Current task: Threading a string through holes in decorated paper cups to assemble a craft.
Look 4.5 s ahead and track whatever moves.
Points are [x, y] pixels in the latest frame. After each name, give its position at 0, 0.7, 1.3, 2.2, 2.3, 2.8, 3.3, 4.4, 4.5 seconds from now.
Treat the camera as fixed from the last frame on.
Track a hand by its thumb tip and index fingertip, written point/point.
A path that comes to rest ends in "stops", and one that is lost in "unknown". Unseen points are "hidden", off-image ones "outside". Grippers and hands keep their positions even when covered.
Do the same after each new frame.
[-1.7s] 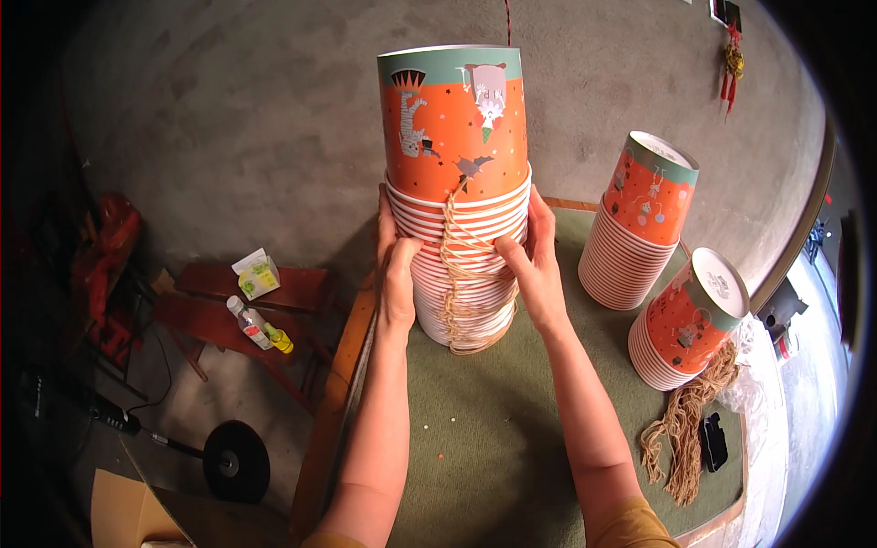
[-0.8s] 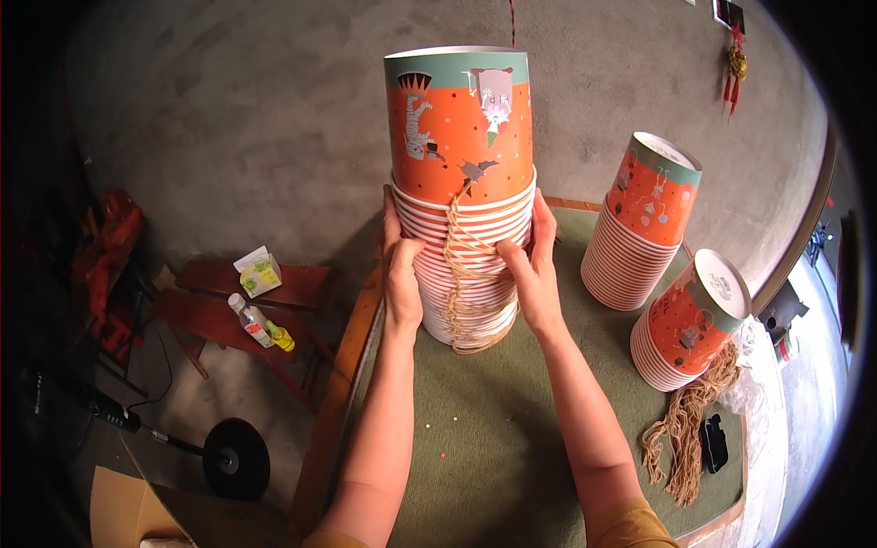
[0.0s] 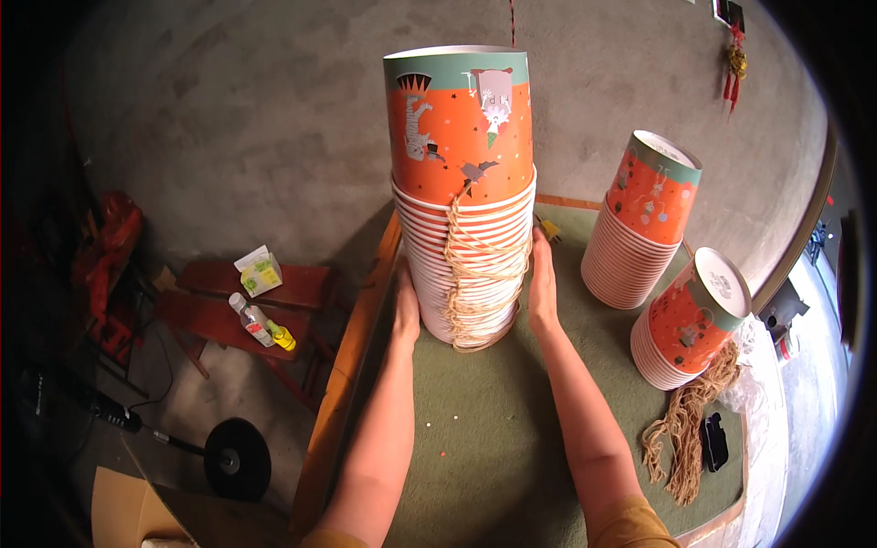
orange trick-or-treat paper cup: [699, 312] [699, 312] [699, 312] [699, 312] [699, 312] [698, 313] [687, 313] [709, 304] [717, 291]
left hand: [402, 261]/[408, 251] [379, 269]/[408, 254] [368, 273]/[374, 262] [404, 329]/[384, 312] [405, 330]/[385, 312] [411, 335]/[391, 319] [488, 369]/[482, 361] [659, 368]/[636, 309] [657, 367]/[635, 309]
right hand: [543, 243]/[533, 228] [538, 262]/[517, 253] [519, 303]/[521, 290] [558, 367]/[557, 349] [563, 368]/[563, 351] [681, 307]/[697, 276] [694, 288]/[698, 279] [723, 294]/[729, 285] [732, 279]/[738, 273]

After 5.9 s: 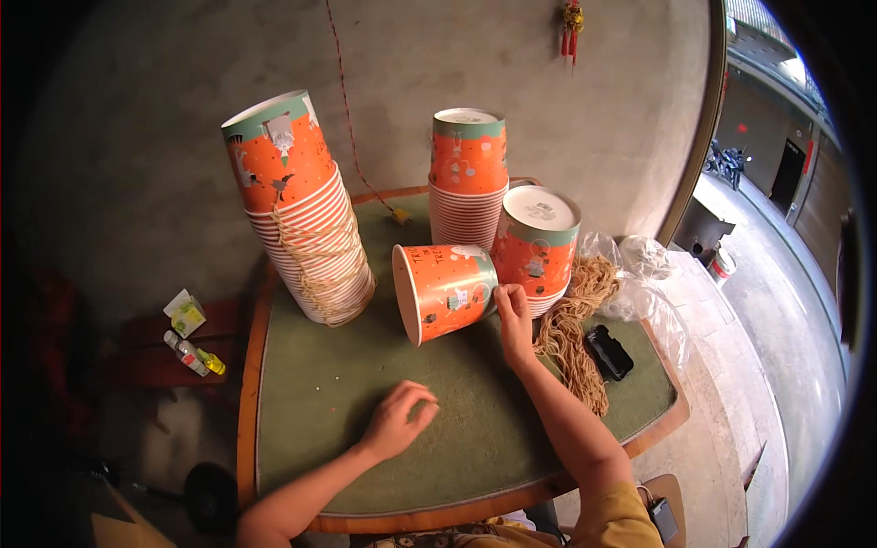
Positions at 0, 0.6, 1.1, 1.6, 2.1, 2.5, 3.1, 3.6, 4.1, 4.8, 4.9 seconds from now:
orange trick-or-treat paper cup: [444, 292] [436, 296] [433, 304] [433, 299] [435, 299] [434, 298] [431, 302] [433, 304] [432, 299] [411, 298] [412, 299]
left hand: [434, 410]/[430, 395] [414, 341]/[409, 333] [410, 349]/[406, 336] [406, 344]/[405, 330] [404, 345]/[404, 338] [405, 345]/[403, 341] [406, 344]/[403, 335] [412, 351]/[405, 337] [419, 339]/[411, 322] [381, 265]/[381, 273] [384, 268]/[385, 272]
right hand: [501, 287]/[499, 290] [468, 316]/[473, 309] [465, 321]/[472, 312] [464, 318]/[470, 311] [461, 324]/[469, 310] [451, 333]/[467, 304] [445, 344]/[466, 303] [449, 341]/[467, 304] [455, 329]/[470, 304] [436, 321]/[438, 303] [436, 321]/[436, 305]

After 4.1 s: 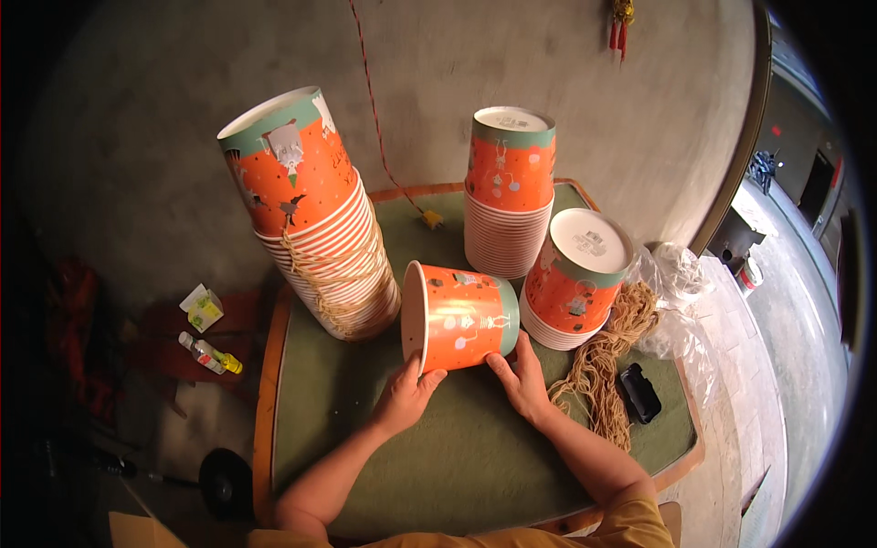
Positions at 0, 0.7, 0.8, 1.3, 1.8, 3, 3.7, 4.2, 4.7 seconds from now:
orange trick-or-treat paper cup: [460, 318] [439, 318] [439, 318] [447, 307] [442, 311] [446, 307] [436, 314] stops
left hand: [445, 372]/[438, 351] [406, 294]/[406, 299] [410, 298]/[410, 299] [424, 329]/[426, 307] [435, 330]/[433, 302] [414, 317]/[419, 303] [401, 308]/[407, 297] [400, 306]/[407, 295] [414, 315]/[417, 288]
right hand: [485, 358]/[503, 329] [464, 352]/[468, 327] [465, 351]/[466, 328] [479, 321]/[495, 312] [470, 328]/[490, 304] [502, 322]/[503, 323] [494, 316]/[502, 320] outside/[569, 515] outside/[565, 510]

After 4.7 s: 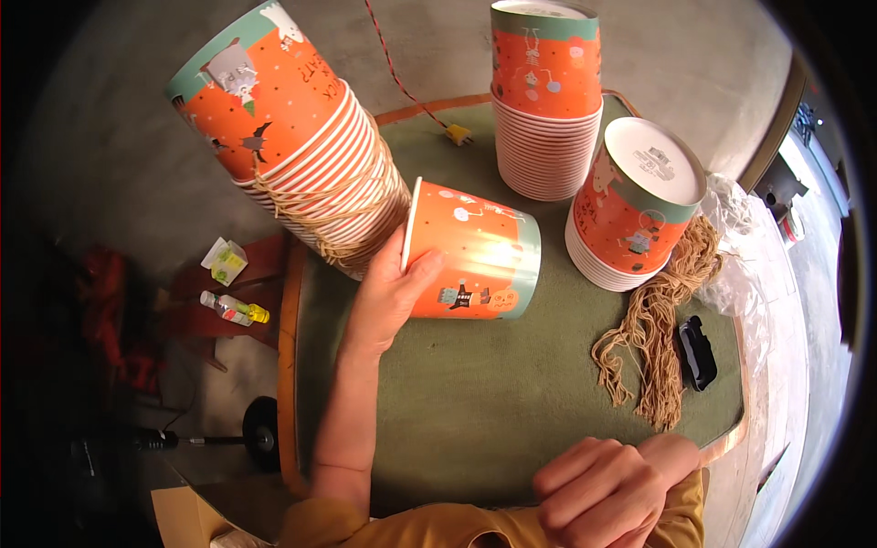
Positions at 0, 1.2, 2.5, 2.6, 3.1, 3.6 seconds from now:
orange trick-or-treat paper cup: [471, 253] [531, 251] [486, 262] [489, 266] [499, 264] [475, 265]
left hand: [438, 252]/[442, 217] [535, 371]/[567, 330] [443, 249]/[452, 231] [441, 248]/[449, 228] [450, 261]/[461, 236] [416, 234]/[431, 226]
right hand: outside/[602, 532] [599, 227]/[528, 234] [549, 246]/[540, 271] [552, 238]/[546, 267] [567, 227]/[553, 249] [550, 235]/[529, 251]

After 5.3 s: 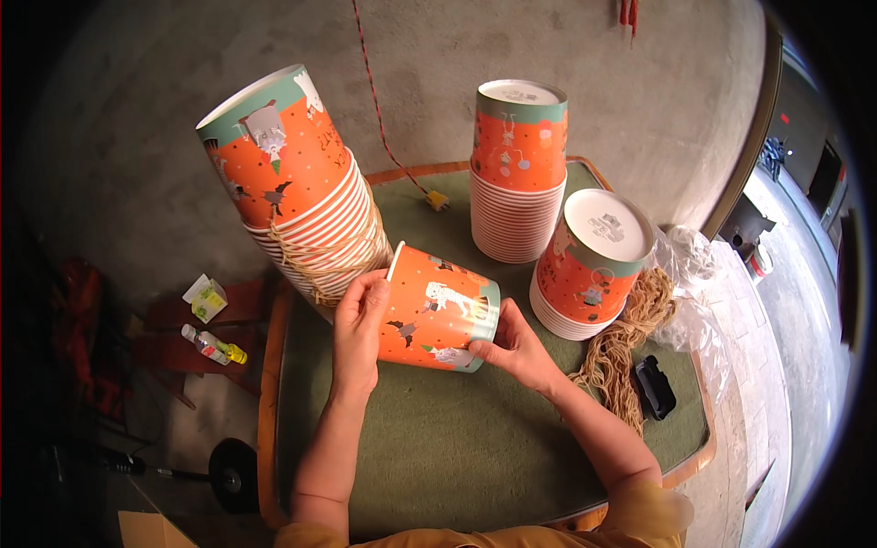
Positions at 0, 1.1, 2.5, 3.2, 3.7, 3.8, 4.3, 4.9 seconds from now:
orange trick-or-treat paper cup: [438, 311] [449, 306] stops
left hand: [380, 282]/[392, 275] [410, 293]/[420, 286] [414, 298]/[416, 318] [429, 309]/[428, 321] [430, 314]/[432, 319] [432, 315]/[433, 318] [418, 305]/[419, 312] [426, 308]/[427, 312]
right hand: [473, 341]/[484, 321] [502, 308]/[503, 306] [491, 315]/[493, 293] [512, 294]/[502, 294] [519, 289]/[498, 297] [521, 288]/[499, 296] [511, 295]/[503, 309] [507, 296]/[503, 312]

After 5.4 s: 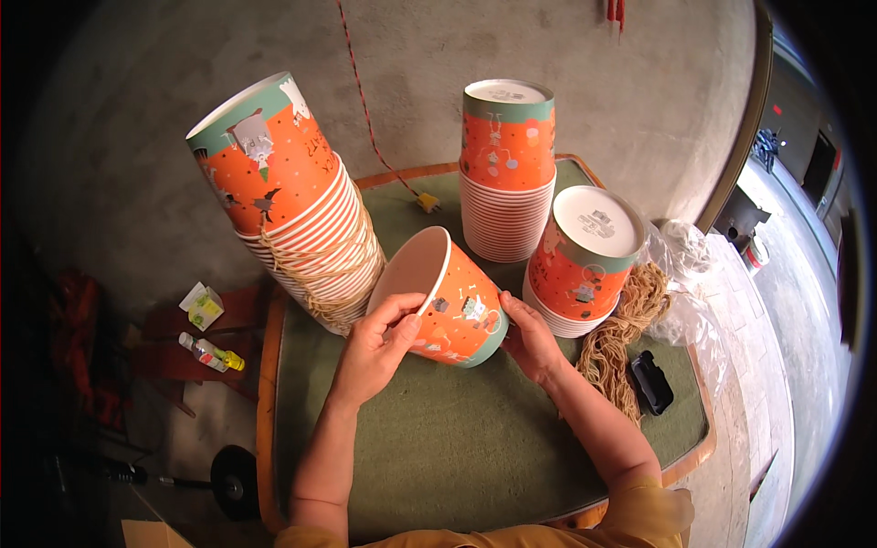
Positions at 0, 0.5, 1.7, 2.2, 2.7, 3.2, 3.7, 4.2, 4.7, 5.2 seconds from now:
single strand of twine: hidden hidden hidden hidden hidden [579, 389] [518, 396] [472, 417] [514, 384] [516, 365]
left hand: [418, 317]/[429, 304] [416, 313]/[420, 310] [457, 352]/[451, 341] [473, 355]/[468, 346] [482, 348]/[473, 345] [484, 345]/[474, 342] [487, 342]/[479, 333] [433, 336]/[437, 323] [484, 378]/[482, 351] [449, 360]/[452, 338]
right hand: [506, 291]/[493, 303] [506, 292]/[485, 299] [491, 310]/[479, 329] [497, 322]/[505, 327] [587, 344]/[597, 348] [578, 389]/[588, 387] [443, 451]/[446, 440] [461, 370]/[459, 379] [496, 329]/[490, 339] [509, 336]/[527, 331]

